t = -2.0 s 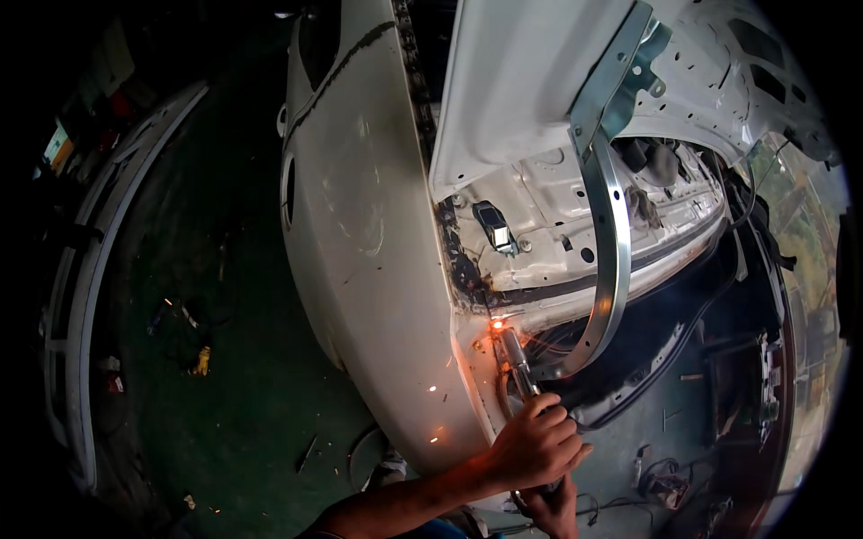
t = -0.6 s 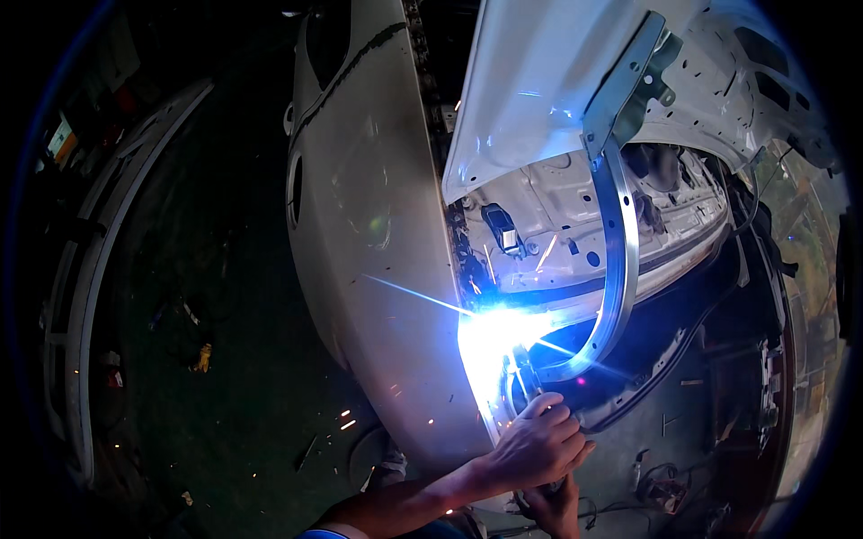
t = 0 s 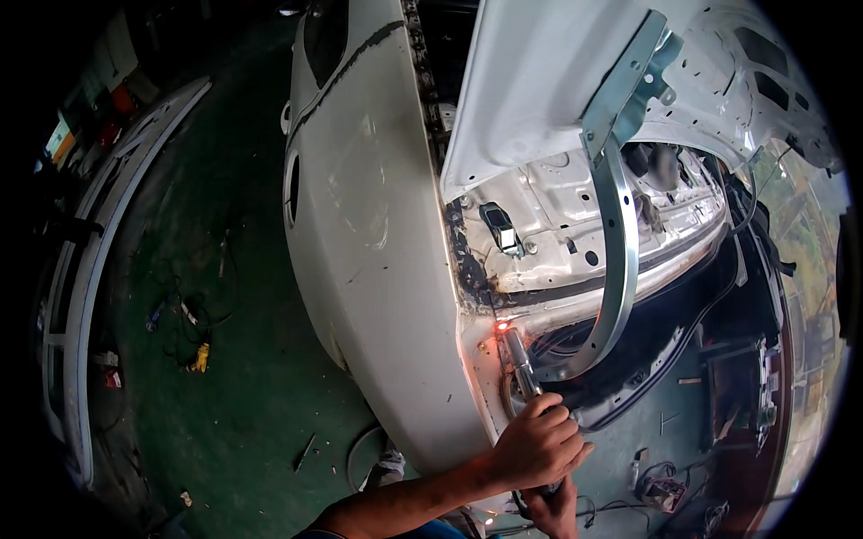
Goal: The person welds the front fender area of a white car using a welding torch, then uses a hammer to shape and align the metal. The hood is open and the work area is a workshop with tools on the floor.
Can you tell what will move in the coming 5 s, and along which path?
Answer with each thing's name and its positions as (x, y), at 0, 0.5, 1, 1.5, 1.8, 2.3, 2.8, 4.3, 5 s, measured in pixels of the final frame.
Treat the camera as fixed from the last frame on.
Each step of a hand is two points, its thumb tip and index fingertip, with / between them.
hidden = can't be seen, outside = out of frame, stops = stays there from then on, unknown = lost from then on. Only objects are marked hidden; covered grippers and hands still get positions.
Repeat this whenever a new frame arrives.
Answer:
MIG welding torch with red handle: (533, 393) (533, 391) (534, 393) (510, 453) (493, 506) (467, 514) (439, 520) hidden (429, 511)
left hand: (585, 446)/(564, 449) (586, 445)/(566, 448) (587, 448)/(564, 450) outside/(481, 535) outside/(544, 534) (536, 514)/(505, 535) (507, 512)/(486, 529) (506, 524)/(476, 538) (510, 508)/(483, 519)
right hand: (523, 487)/(545, 454) (524, 487)/(539, 462) (529, 485)/(544, 459) (520, 513)/(537, 482) (513, 537)/(513, 505) (582, 508)/(569, 491) (467, 390)/(473, 392) (479, 349)/(480, 344) (480, 349)/(476, 340)

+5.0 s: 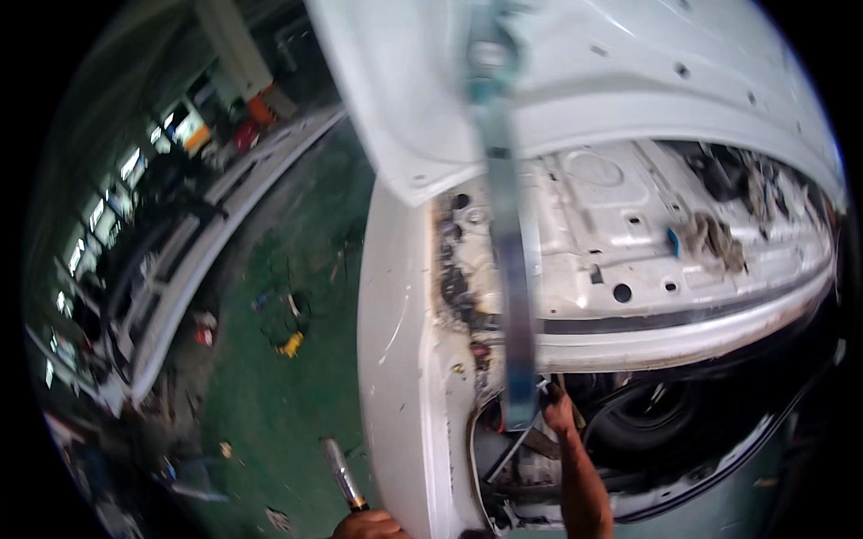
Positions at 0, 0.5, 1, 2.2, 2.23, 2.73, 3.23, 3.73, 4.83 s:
MIG welding torch with red handle: (359, 509) (405, 521) (414, 532) (421, 538) (421, 537) outside (418, 537) (404, 527) (395, 508)
body hammer with curved head and chrome handle: (550, 392) outside (535, 452) (541, 445) (542, 444) (541, 448) (534, 448) (530, 456) (513, 487)
right hand: (537, 397)/(538, 387) outside/(595, 520) (510, 475)/(529, 476) (505, 464)/(527, 470) (505, 464)/(527, 469) (502, 471)/(524, 472) (514, 464)/(539, 473) (524, 483)/(555, 464) (497, 478)/(529, 468)

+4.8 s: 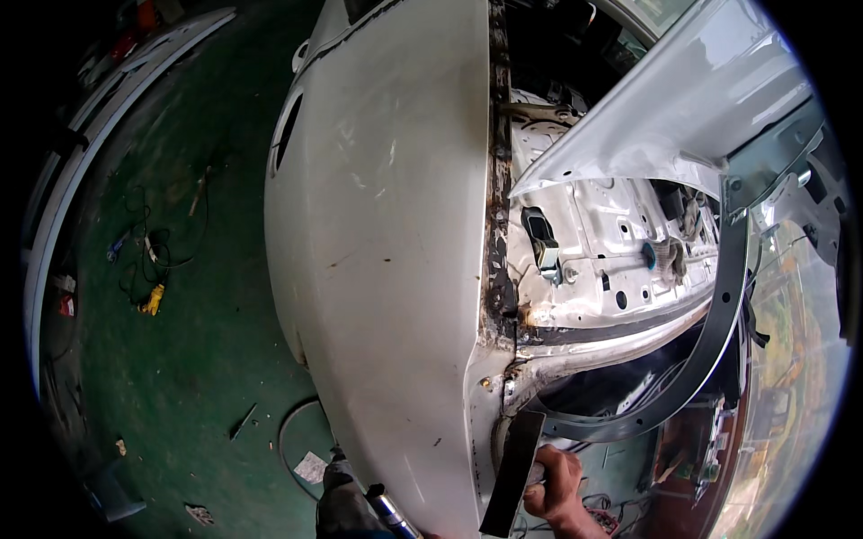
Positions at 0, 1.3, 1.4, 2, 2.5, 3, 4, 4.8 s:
MIG welding torch with red handle: (399, 523) (380, 529) (382, 529) (405, 534) (406, 534) (406, 534) (395, 529) (377, 531)
body hammer with curved head and chrome handle: (529, 473) (497, 466) (506, 469) (540, 447) (546, 453) (548, 448) (554, 505) (499, 453)
right hand: (515, 470)/(531, 451) (492, 491)/(511, 466) (498, 491)/(517, 467) (524, 473)/(531, 465) (523, 475)/(532, 462) (527, 468)/(535, 458) (539, 518)/(543, 501) (490, 460)/(481, 430)

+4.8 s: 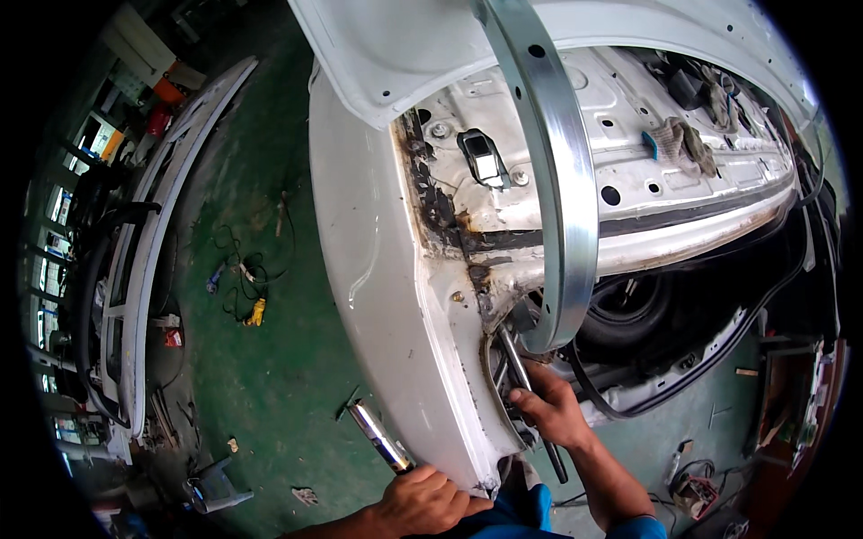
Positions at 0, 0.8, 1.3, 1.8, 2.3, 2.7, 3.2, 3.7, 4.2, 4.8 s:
MIG welding torch with red handle: (405, 468) (400, 468) (404, 464) (509, 500) (559, 340) (584, 359) stops
body hammer with curved head and chrome handle: (526, 391) (524, 398) (536, 387) (584, 446) (632, 491) (601, 489) (629, 460) (684, 427) (708, 393) (712, 358)
small sledgehammer with black handle: hidden (511, 353) (511, 353) (511, 353) (511, 353) (511, 353) (503, 321) (558, 403) (578, 395) (563, 392)
left hand: (488, 499)/(451, 502) (487, 498)/(454, 498) (488, 497)/(453, 500) (581, 528)/(552, 535) (581, 309)/(562, 295) (497, 304)/(490, 306) (530, 334)/(527, 344) (587, 388)/(584, 399) (591, 363)/(592, 369) (542, 320)/(541, 327)
right hand: (511, 396)/(511, 367) (515, 410)/(511, 378) (526, 404)/(523, 377) (576, 461)/(577, 441) (623, 494)/(626, 482) (590, 496)/(592, 486) (612, 480)/(614, 470) (673, 440)/(670, 431) (692, 409)/(691, 404) (692, 404)/(684, 373)

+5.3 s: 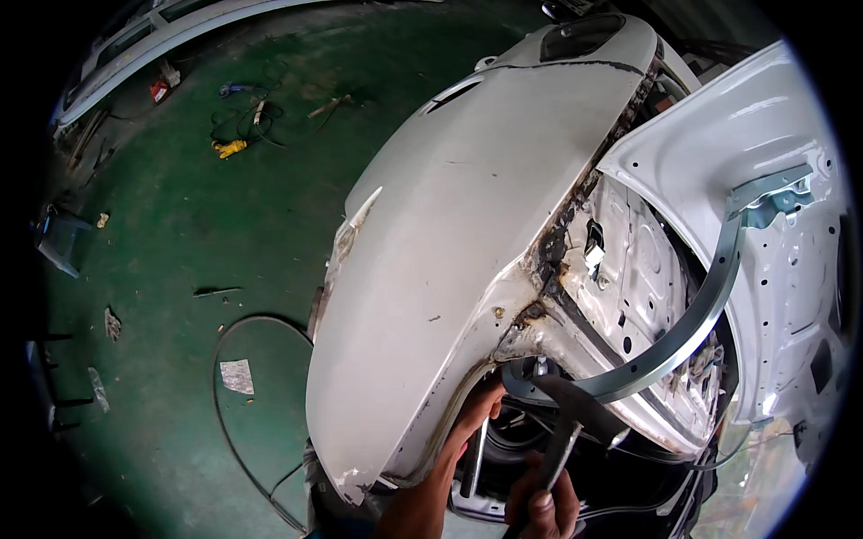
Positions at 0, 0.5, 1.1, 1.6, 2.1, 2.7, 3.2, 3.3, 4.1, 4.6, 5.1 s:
body hammer with curved head and chrome handle: (557, 462) (543, 460) (520, 412) (529, 432) (519, 410) (513, 399) (542, 435) (515, 397) (533, 449) (513, 455) (536, 516)
left hand: (504, 372)/(493, 397) (507, 381)/(495, 408) (510, 381)/(505, 395) (503, 394)/(486, 405) (513, 387)/(497, 405) (513, 383)/(498, 404) (518, 385)/(503, 406) (514, 383)/(499, 404) (510, 384)/(497, 408) (499, 392)/(499, 391) (491, 426)/(484, 436)
right hand: (539, 492)/(522, 466) (531, 494)/(514, 456) (506, 446)/(489, 431) (522, 470)/(498, 454) (515, 440)/(488, 434) (509, 436)/(485, 433) (515, 440)/(491, 436) (511, 427)/(486, 428) (501, 476)/(493, 438) (494, 472)/(480, 454) outside/(523, 526)

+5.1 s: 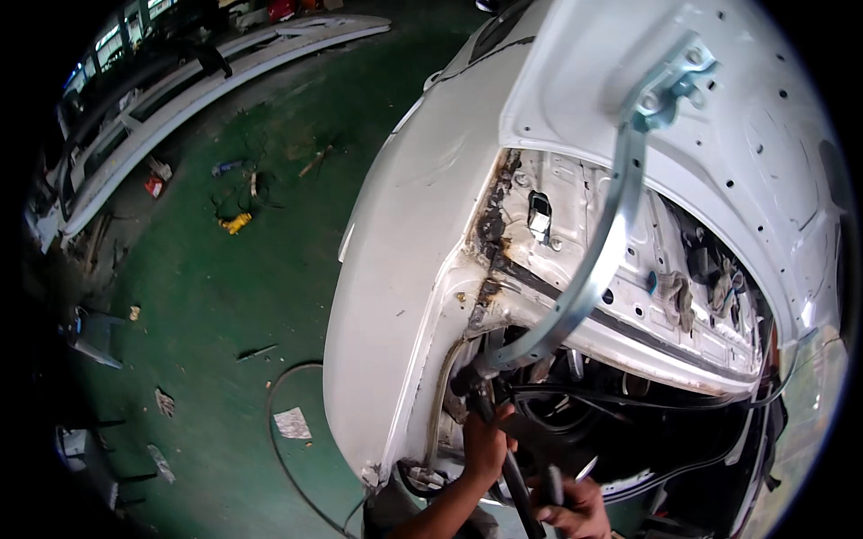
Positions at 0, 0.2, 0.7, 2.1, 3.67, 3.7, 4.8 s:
body hammer with curved head and chrome handle: (554, 485) (599, 474) (509, 455) (436, 412) (427, 375) (438, 377) (446, 367)
small sledgehammer with black handle: (491, 424) (495, 473) (385, 361) (367, 309) (356, 313) (361, 313) (336, 305)
left hand: (508, 407)/(505, 418) (516, 463)/(511, 473) (417, 372)/(378, 346) (373, 341)/(376, 317) (358, 339)/(341, 323) (363, 338)/(347, 322) (340, 340)/(328, 298)
right hand: (546, 512)/(545, 497) (595, 496)/(576, 483) (500, 459)/(492, 458) (441, 417)/(426, 385) (430, 412)/(424, 371) (438, 413)/(434, 371) (445, 406)/(445, 366)

